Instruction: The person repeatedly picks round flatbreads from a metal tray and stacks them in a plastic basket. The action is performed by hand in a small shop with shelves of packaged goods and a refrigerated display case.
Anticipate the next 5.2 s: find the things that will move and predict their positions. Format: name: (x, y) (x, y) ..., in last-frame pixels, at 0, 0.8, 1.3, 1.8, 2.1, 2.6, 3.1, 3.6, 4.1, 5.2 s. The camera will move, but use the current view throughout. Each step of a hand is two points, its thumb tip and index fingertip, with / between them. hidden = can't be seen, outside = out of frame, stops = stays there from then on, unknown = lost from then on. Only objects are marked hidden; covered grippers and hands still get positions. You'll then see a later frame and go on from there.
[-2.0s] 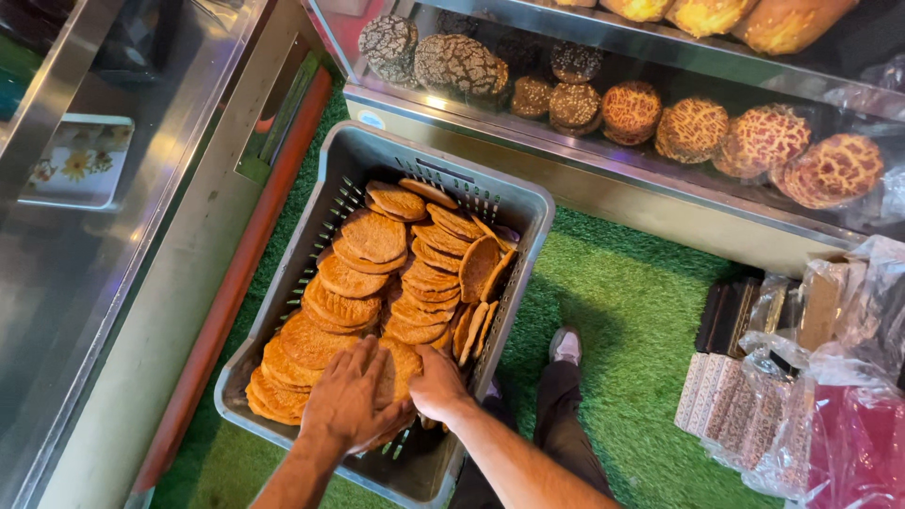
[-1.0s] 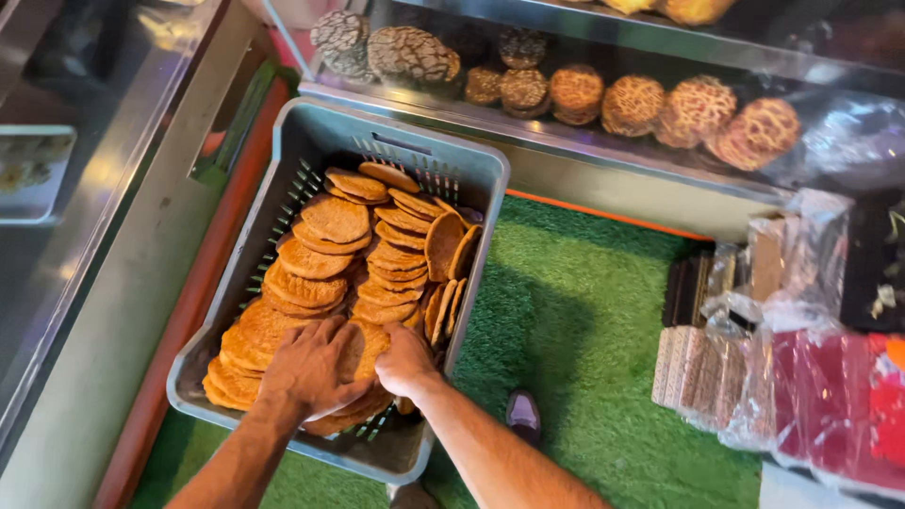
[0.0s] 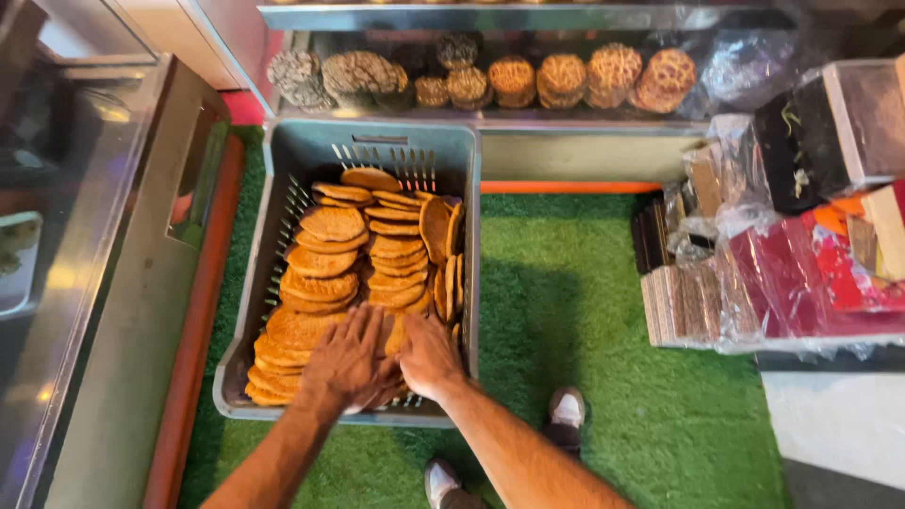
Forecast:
left hand: (397, 365)/(383, 309) (439, 230)/(401, 191) outside outside outside outside outside outside outside outside
right hand: (396, 348)/(402, 324) (462, 199)/(453, 175) outside outside outside outside outside outside outside outside

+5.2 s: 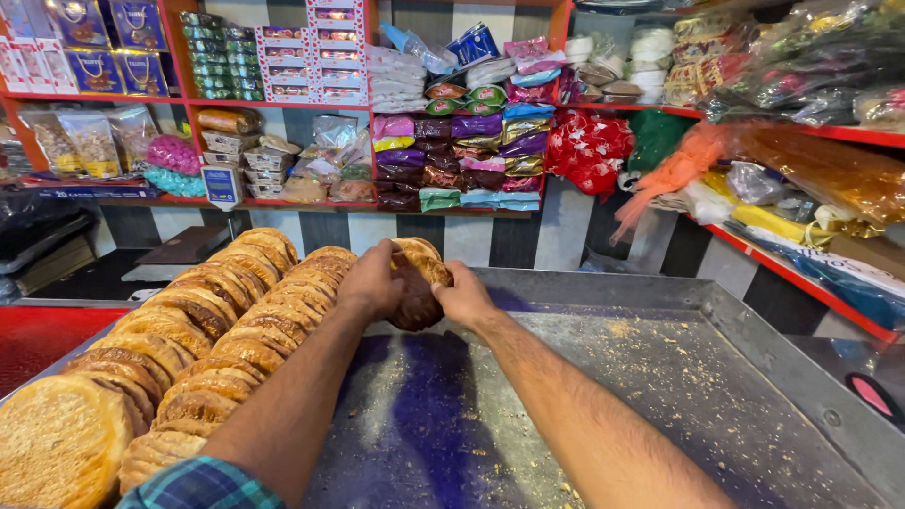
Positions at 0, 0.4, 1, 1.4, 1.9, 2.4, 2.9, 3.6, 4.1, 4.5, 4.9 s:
stack of browned sesame flatbreads: (416, 288) (452, 288) (475, 332) (518, 385) outside outside hidden hidden hidden hidden hidden
left hand: (400, 280)/(399, 258) (441, 282)/(442, 248) (469, 326)/(457, 289) (507, 376)/(481, 323) outside/(448, 458) outside unknown
right hand: (431, 284)/(435, 268) (454, 285)/(462, 263) (489, 333)/(496, 290) (536, 395)/(531, 328) outside/(527, 487) outside unknown

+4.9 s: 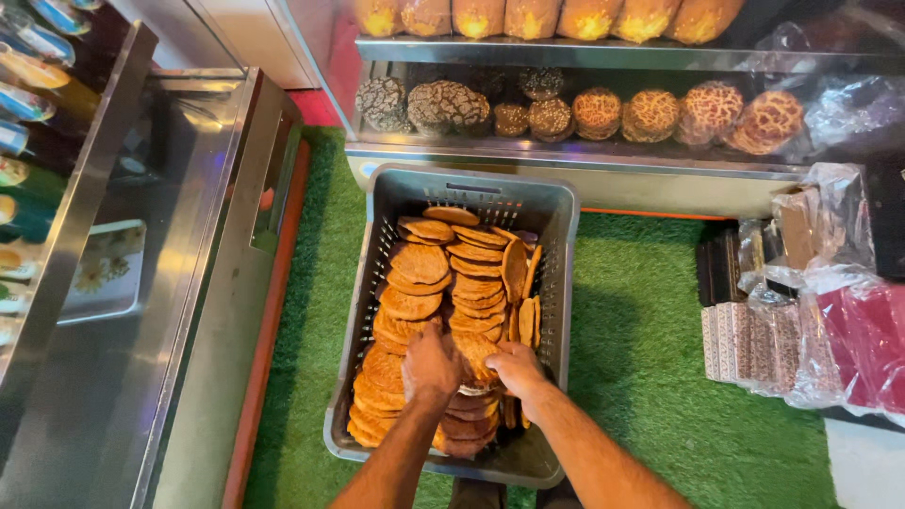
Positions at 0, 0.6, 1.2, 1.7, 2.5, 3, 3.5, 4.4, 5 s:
stack of browned sesame flatbreads: (472, 359) (472, 350) (476, 341) (478, 346) (483, 352) (484, 348) (495, 349) hidden hidden
left hand: (455, 351)/(439, 330) (458, 360)/(449, 361) (480, 384)/(458, 359) (488, 390)/(457, 350) (497, 390)/(463, 347) (499, 386)/(467, 341) (498, 354)/(468, 311) (660, 18)/outside outside
right hand: (483, 362)/(495, 350) (484, 360)/(504, 342) (508, 364)/(506, 322) (494, 360)/(497, 330) (493, 352)/(496, 325) (497, 353)/(506, 328) (506, 320)/(513, 288) outside outside

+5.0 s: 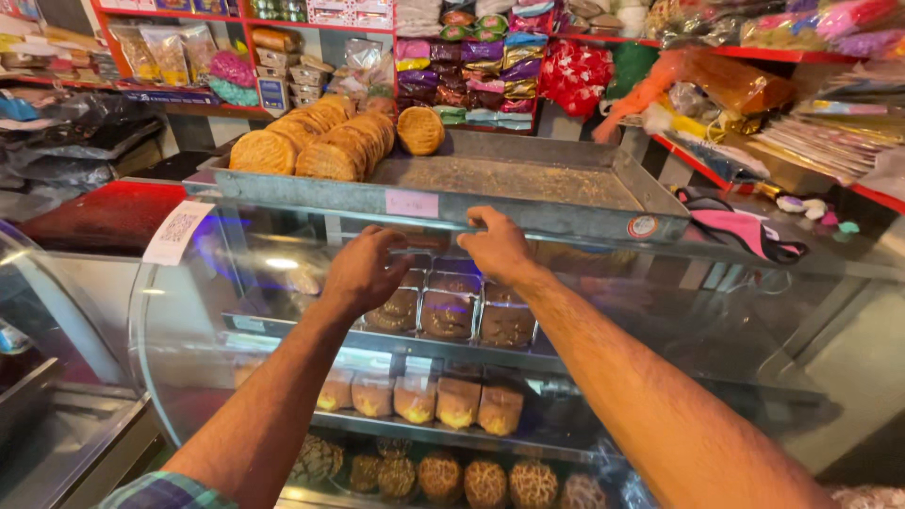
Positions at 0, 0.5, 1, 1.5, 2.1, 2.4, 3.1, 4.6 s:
small stack of golden sesame flatbreads: (420, 130) (420, 130) (420, 130) (420, 130) (423, 137) (420, 140) (448, 140) (426, 213)
left hand: (409, 259)/(406, 244) (438, 173)/(429, 157) (418, 161)/(412, 146) (423, 132)/(418, 115) (428, 140)/(416, 118) (425, 145)/(412, 123) (444, 133)/(430, 125) (433, 223)/(412, 208)
right hand: (458, 240)/(467, 217) (489, 163)/(489, 134) (475, 161)/(477, 143) (454, 145)/(462, 131) (434, 135)/(447, 115) (431, 132)/(442, 117) (460, 122)/(465, 121) (450, 213)/(458, 195)

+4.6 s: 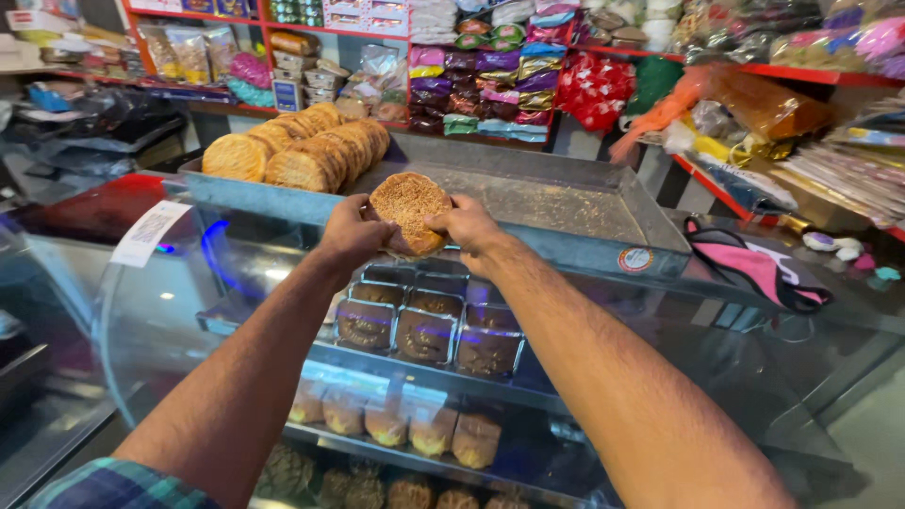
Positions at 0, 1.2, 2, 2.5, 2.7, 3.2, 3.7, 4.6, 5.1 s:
small stack of golden sesame flatbreads: (409, 213) outside outside outside outside outside outside outside hidden
left hand: (402, 224)/(384, 206) outside outside outside outside outside outside outside (182, 393)/(168, 361)
right hand: (422, 214)/(436, 196) outside outside outside outside outside outside outside (255, 378)/(298, 340)

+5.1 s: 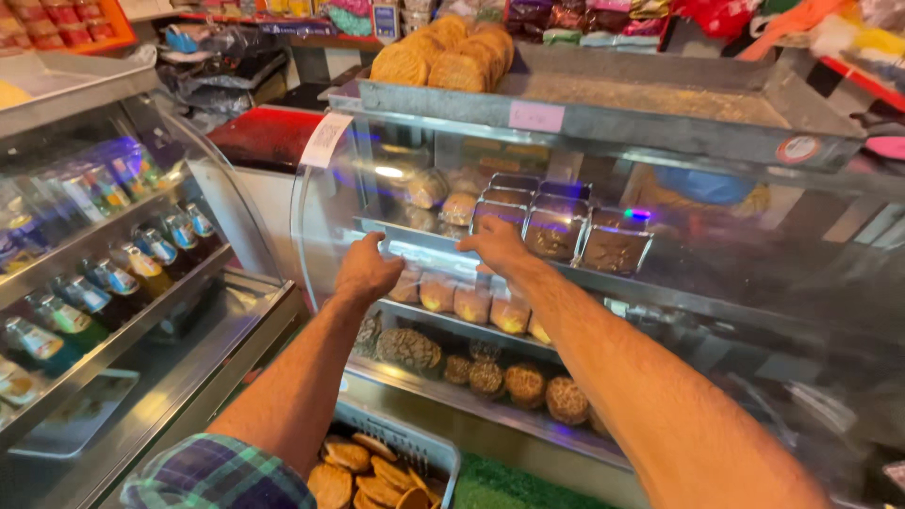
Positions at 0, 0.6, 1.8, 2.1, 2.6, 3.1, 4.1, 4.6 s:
bunch of round sesame flatbreads: (457, 75) (457, 75) (464, 72) (468, 67) (486, 71) (527, 56) (557, 56) (555, 79)
left hand: (400, 257)/(381, 236) (481, 140)/(456, 117) (458, 68)/(456, 57) (465, 60)/(463, 50) (477, 71)/(464, 58) (511, 51)/(502, 33) (564, 44)/(537, 40) (561, 71)/(533, 50)
right hand: (457, 246)/(477, 224) (553, 124)/(560, 109) (481, 83)/(488, 69) (478, 85)/(483, 73) (499, 54)/(511, 53) (548, 36)/(557, 38) (584, 23)/(590, 25) (578, 70)/(583, 39)

